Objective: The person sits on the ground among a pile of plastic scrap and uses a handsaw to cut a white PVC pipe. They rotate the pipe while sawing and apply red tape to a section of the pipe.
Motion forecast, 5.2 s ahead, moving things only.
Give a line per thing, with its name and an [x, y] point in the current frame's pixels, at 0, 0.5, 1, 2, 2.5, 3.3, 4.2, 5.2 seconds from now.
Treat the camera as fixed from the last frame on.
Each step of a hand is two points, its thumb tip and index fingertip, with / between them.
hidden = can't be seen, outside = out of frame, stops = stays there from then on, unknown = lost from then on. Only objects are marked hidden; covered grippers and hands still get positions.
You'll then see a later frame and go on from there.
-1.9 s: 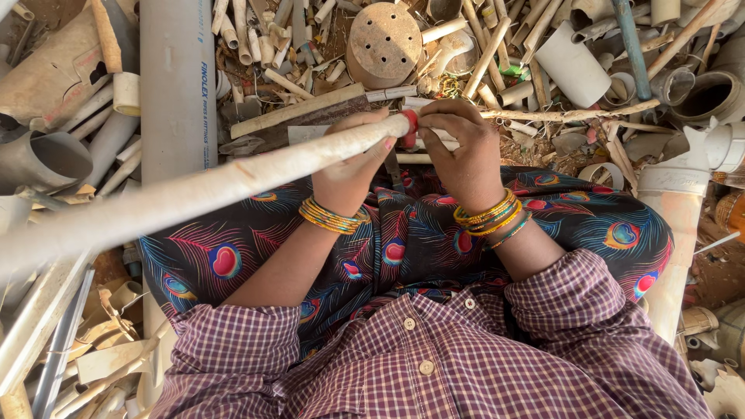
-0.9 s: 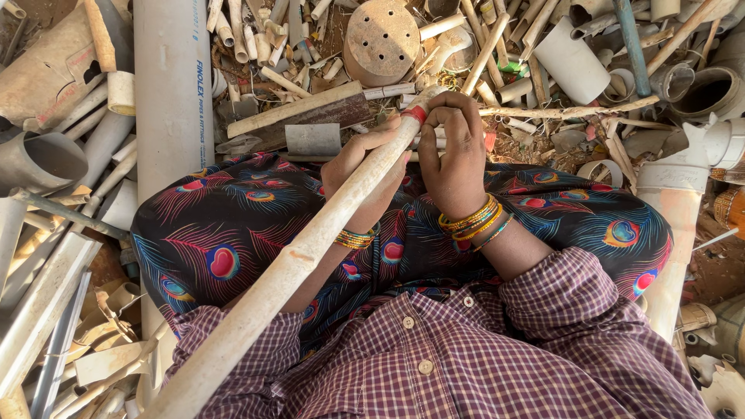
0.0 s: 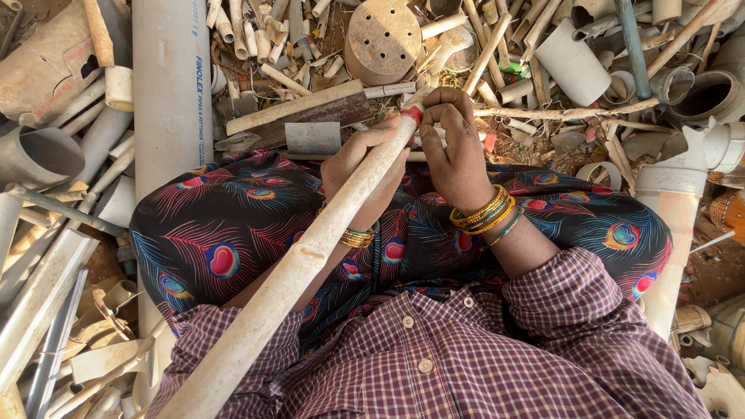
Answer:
long white PVC pipe with red tape band: [303, 261] [269, 238] [212, 176] [222, 98] [211, 89] [211, 90] [234, 110] [230, 228]
left hand: [409, 150]/[396, 133] [390, 132]/[380, 119] [381, 138]/[370, 117] [382, 194]/[389, 170] [367, 169]/[366, 144] [354, 148]/[348, 125] [366, 133]/[355, 113] [390, 152]/[369, 138]
right hand: [423, 130]/[426, 125] [454, 101]/[440, 109] [422, 127]/[428, 115] [433, 123]/[434, 110] [439, 109]/[432, 125] [477, 106]/[464, 119] [422, 127]/[431, 117] [413, 140]/[419, 131]

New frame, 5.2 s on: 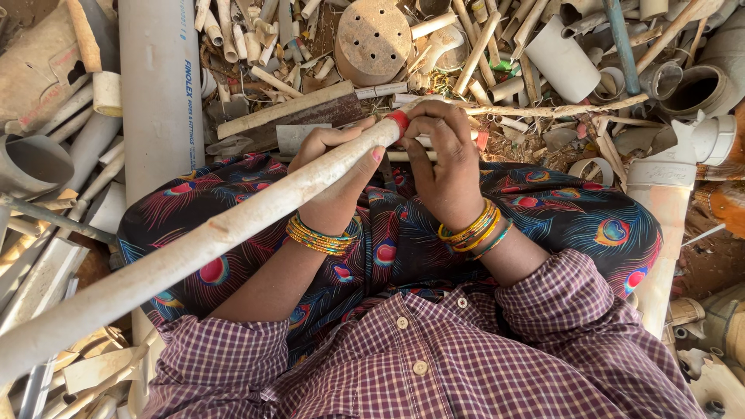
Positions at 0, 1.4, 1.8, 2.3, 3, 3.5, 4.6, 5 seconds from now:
long white PVC pipe with red tape band: [221, 230] [200, 150] [199, 155] [201, 190] [214, 200] [199, 162] [196, 134] [197, 141]
left hand: [382, 151]/[360, 137] [334, 119]/[322, 108] [344, 119]/[331, 122] [368, 149]/[367, 123] [326, 113]/[318, 93] [300, 105]/[309, 90] [306, 102]/[308, 96] [300, 102]/[304, 101]
right hand: [405, 139]/[411, 129] [388, 166]/[396, 148] [382, 154]/[400, 109] [393, 154]/[393, 123] [364, 177]/[362, 170] [405, 125]/[398, 132] [384, 166]/[386, 158] [398, 144]/[403, 135]

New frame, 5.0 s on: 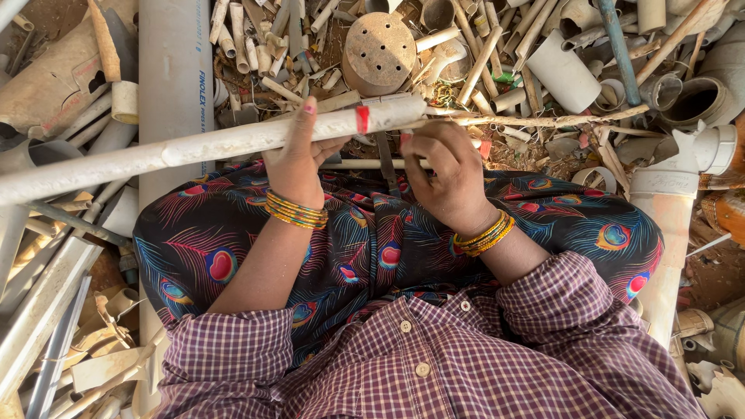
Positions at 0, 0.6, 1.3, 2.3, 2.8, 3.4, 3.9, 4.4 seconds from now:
long white PVC pipe with red tape band: [209, 147] [207, 90] [296, 135] [301, 136] [300, 141] [299, 135] [315, 147] [327, 147]
left hand: [309, 109]/[312, 109] [289, 97]/[303, 120] [304, 106]/[315, 134] [308, 107]/[317, 142] [293, 107]/[298, 99] [290, 99]/[291, 91] [319, 107]/[302, 98] [337, 111]/[315, 95]
right hand: [403, 150]/[407, 141] [367, 197]/[363, 165] [372, 211]/[365, 197] [382, 199]/[372, 190] [372, 198]/[375, 195] [399, 152]/[407, 159] [364, 218]/[356, 206] [367, 213]/[365, 201]

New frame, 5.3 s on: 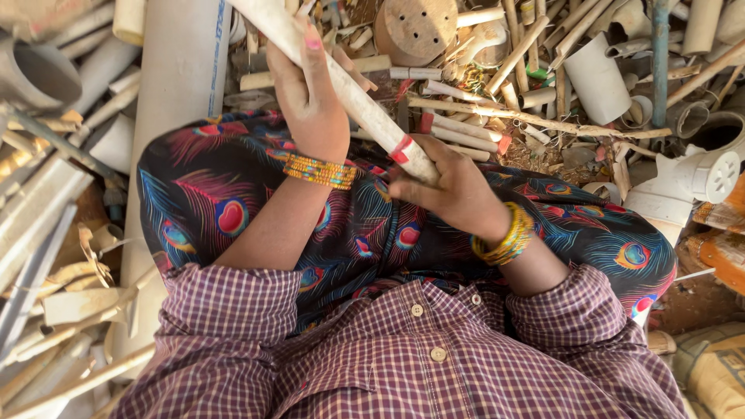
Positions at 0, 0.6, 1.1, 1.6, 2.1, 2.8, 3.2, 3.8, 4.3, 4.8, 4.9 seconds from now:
long white PVC pipe with red tape band: [326, 72] [246, 69] [236, 123] [247, 130] [248, 139] [251, 149] stops
left hand: [310, 43]/[312, 24] [407, 135]/[423, 112] [413, 131]/[412, 102] [409, 133]/[402, 110] [411, 135]/[402, 110] [408, 133]/[405, 104] [404, 127]/[404, 108] [405, 127]/[403, 114] [404, 133]/[400, 132] stops
right hand: [400, 182]/[404, 142] [439, 174]/[427, 152] [435, 127]/[436, 108] [436, 127]/[439, 116] [433, 126]/[437, 112] [433, 125]/[437, 110] [434, 115]/[435, 111] [448, 109]/[448, 103] [430, 119]/[437, 113] [429, 137]/[438, 117] [427, 136]/[437, 116]

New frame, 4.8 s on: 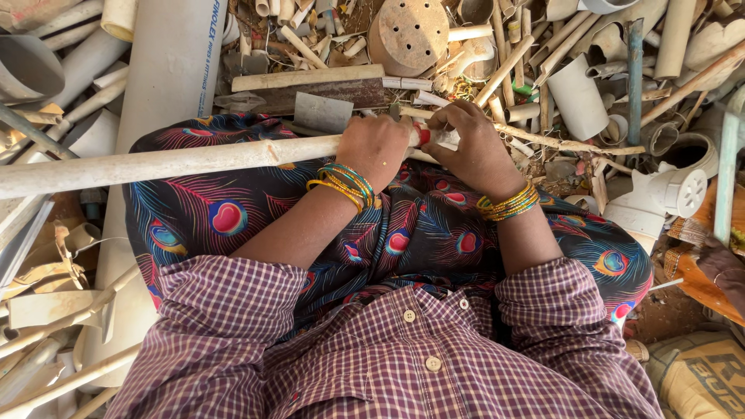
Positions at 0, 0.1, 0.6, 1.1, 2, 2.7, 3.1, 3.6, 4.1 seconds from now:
long white PVC pipe with red tape band: [250, 155] [249, 155] [250, 155] [252, 157] [270, 58] [421, 66] [408, 73] [403, 74] [402, 73]
left hand: [401, 142]/[397, 136] [400, 143]/[396, 141] [407, 150]/[400, 134] [413, 155]/[405, 135] [434, 141]/[460, 122] [425, 126]/[428, 120] [420, 126]/[419, 124] stops
right hand: [427, 147]/[437, 128] [426, 147]/[436, 128] [425, 148]/[436, 141] [467, 98]/[453, 117] [443, 177]/[452, 161] [425, 131]/[442, 120] [418, 136]/[440, 125] [415, 138]/[438, 126] [412, 135]/[435, 121]

